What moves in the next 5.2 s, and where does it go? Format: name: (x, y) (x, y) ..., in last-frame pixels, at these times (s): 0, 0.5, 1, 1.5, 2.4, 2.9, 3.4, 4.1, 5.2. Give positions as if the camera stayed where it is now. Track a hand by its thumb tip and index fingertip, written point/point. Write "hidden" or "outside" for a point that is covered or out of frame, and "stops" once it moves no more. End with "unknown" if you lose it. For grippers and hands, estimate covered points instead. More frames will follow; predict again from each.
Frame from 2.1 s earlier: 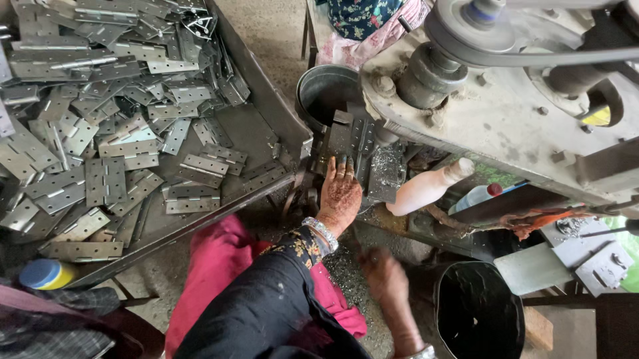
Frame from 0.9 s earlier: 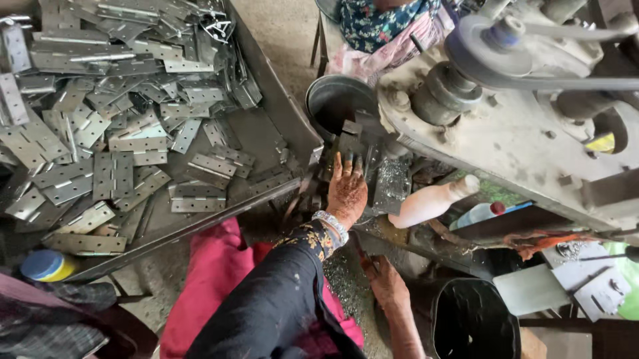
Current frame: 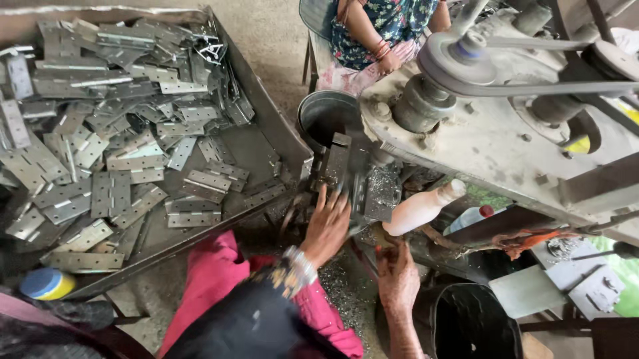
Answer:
bent metal lever handle: (367, 263) (371, 263) (360, 277) (360, 280) (358, 276) (378, 255) (371, 257) (361, 253) (358, 264)
steel hinge: (354, 189) (355, 174) (353, 181) (352, 172) (354, 163) stops
steel hinge: (207, 185) (207, 185) (207, 185) (207, 185) (207, 185) (212, 204) (233, 187) (353, 196) (351, 190)
left hand: (351, 220)/(346, 200) (367, 203)/(361, 201) (358, 205)/(351, 195) (356, 199)/(351, 184) (359, 186)/(356, 175) (241, 192)/(213, 162) (236, 180)/(230, 168) (349, 215)/(345, 203) (349, 206)/(343, 197)
right hand: (379, 252)/(392, 244) (382, 250)/(392, 245) (357, 281)/(365, 274) (356, 281)/(369, 288) (355, 284)/(367, 284) (389, 234)/(409, 232) (382, 247)/(393, 239) (357, 252)/(370, 241) (357, 271)/(367, 283)

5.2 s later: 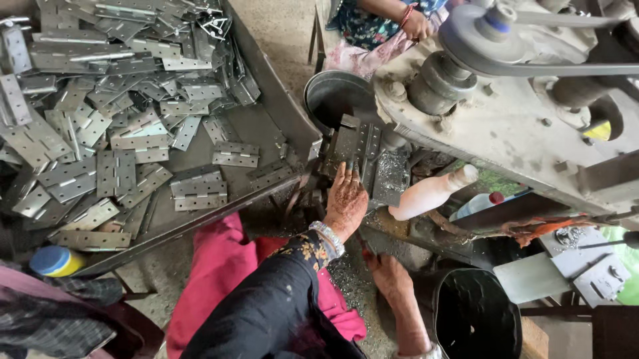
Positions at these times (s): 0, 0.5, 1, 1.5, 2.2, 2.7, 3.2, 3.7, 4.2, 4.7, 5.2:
bent metal lever handle: (366, 249) (367, 251) (370, 267) (367, 264) (374, 245) (379, 248) (370, 243) (369, 246) (366, 271) (364, 265) (375, 244)
steel hinge: (363, 175) (366, 166) (371, 152) (371, 149) (366, 172) (368, 162) (366, 171) (366, 156) (367, 154) (367, 148) (367, 145)
left hand: (360, 191)/(354, 182) (366, 188)/(361, 177) (365, 178)/(361, 166) (364, 177)/(360, 161) (353, 193)/(356, 177) (376, 188)/(372, 186) (368, 192)/(360, 185) (365, 182)/(360, 178) (362, 177)/(359, 167) (366, 171)/(363, 164) (242, 166)/(234, 143)
right hand: (365, 256)/(375, 268) (367, 265)/(377, 269) (363, 267)/(377, 268) (358, 269)/(369, 276) (388, 233)/(401, 231) (390, 230)/(400, 231) (374, 247)/(385, 244) (375, 256)/(378, 254) (358, 270)/(371, 267) (360, 271)/(373, 268) (387, 225)/(401, 216)

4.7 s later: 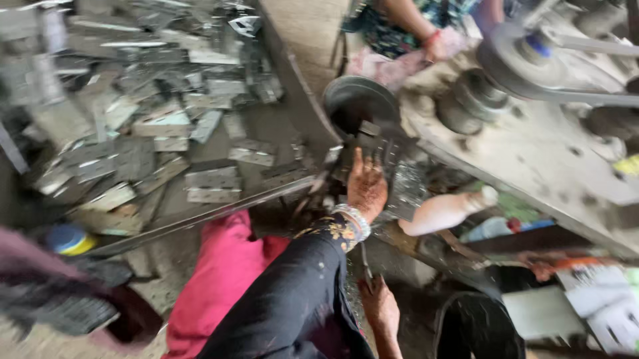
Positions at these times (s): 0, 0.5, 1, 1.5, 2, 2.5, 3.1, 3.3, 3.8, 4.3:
bent metal lever handle: (367, 274) (383, 255) (382, 249) (383, 253) (379, 248) (366, 271) (370, 261) (364, 273) (371, 276) (385, 261)
steel hinge: (253, 153) (248, 158) (274, 160) (256, 165) (377, 188) (382, 171) (385, 160) (383, 158) (391, 160) (382, 178)
left hand: (380, 181)/(377, 173) (257, 162)/(252, 139) (266, 154)/(260, 145) (266, 160)/(263, 153) (367, 213)/(363, 201) (376, 194)/(371, 179) (373, 188)/(369, 178) (375, 187)/(371, 174) (385, 174)/(385, 158) (382, 212)/(389, 201)
right hand: (363, 279)/(376, 278) (397, 237)/(411, 229) (401, 240)/(414, 229) (397, 243)/(406, 232) (383, 248)/(402, 239) (357, 277)/(366, 286) (368, 270)/(377, 278) (358, 277)/(369, 285) (361, 283)/(370, 292) (398, 243)/(404, 243)

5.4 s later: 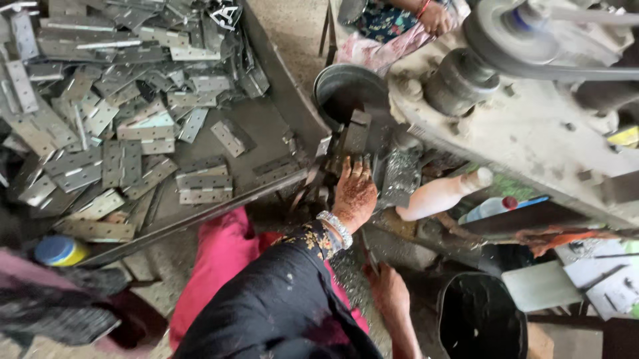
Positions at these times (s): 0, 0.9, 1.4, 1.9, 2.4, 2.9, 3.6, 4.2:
bent metal lever handle: (371, 259) (369, 264) (371, 258) (374, 252) (385, 264) (378, 248) (375, 242) (373, 252)
steel hinge: (373, 165) (379, 161) (377, 158) (377, 148) stops
steel hinge: (277, 170) (277, 170) (277, 170) (277, 170) (294, 171) (276, 168) (369, 183) (374, 173)
left hand: (374, 183)/(368, 171) (371, 187)/(367, 172) (369, 184)/(366, 172) (371, 179)/(367, 171) (297, 178)/(295, 166) (270, 175)/(261, 166) (364, 206)/(366, 199) (367, 194)/(363, 182)
right hand: (367, 268)/(377, 274) (366, 270)/(371, 279) (370, 268)/(379, 270) (373, 270)/(384, 276) (394, 251)/(404, 244) (393, 242)/(401, 241) (387, 241)/(394, 236) (373, 262)/(385, 255)

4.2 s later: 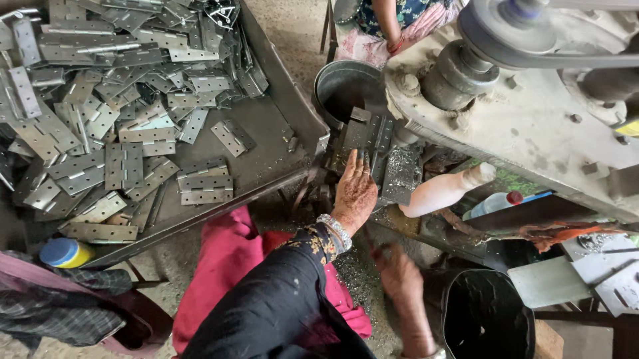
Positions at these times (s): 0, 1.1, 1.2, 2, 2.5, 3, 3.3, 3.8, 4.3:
bent metal lever handle: (374, 247) (371, 259) (373, 249) (375, 239) (382, 226) (381, 232) (379, 261) (374, 257) (366, 250)
steel hinge: (373, 168) (380, 145) (380, 147) (371, 208) (369, 170) (376, 171) (380, 160) (377, 158) (374, 153)
left hand: (368, 188)/(363, 176) (371, 173)/(367, 160) (371, 172)/(365, 165) (355, 209)/(360, 200) (354, 195)/(358, 174) (372, 193)/(369, 174) (380, 182)/(372, 160) (373, 178)/(370, 161) (366, 178)/(364, 165)
right hand: (374, 256)/(386, 250) (366, 265)/(373, 265) (373, 262)/(383, 271) (383, 243)/(398, 236) (385, 235)/(395, 225) (386, 237)/(399, 225) (375, 263)/(387, 257) (372, 262)/(383, 269) (359, 257)/(368, 263)

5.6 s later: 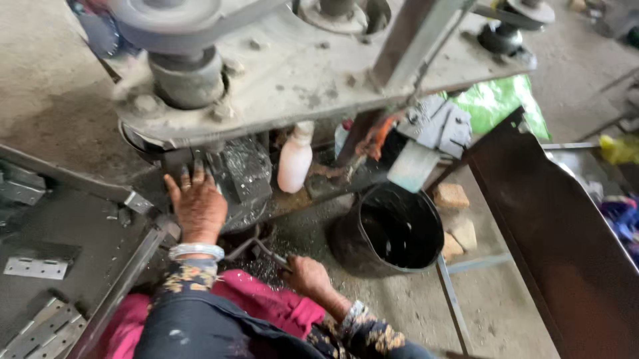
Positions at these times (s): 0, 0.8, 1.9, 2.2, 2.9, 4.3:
bent metal lever handle: (280, 260) (278, 244) (284, 245) (282, 240) (294, 260) (275, 248)
steel hinge: (55, 337) (107, 270) (218, 213) (211, 200) (201, 188) (203, 194)
steel hinge: (38, 324) (95, 279) (78, 277) stops
left hand: (215, 186)/(208, 173) (113, 292)/(102, 284) (252, 220)/(231, 203) (236, 209)/(226, 199) (230, 201)/(217, 183) (245, 211)/(244, 197)
right hand: (277, 278)/(289, 271) (283, 250)/(284, 230) (289, 254)/(294, 235) (288, 253)/(297, 235) (293, 265)/(306, 261) (277, 239)/(284, 226)

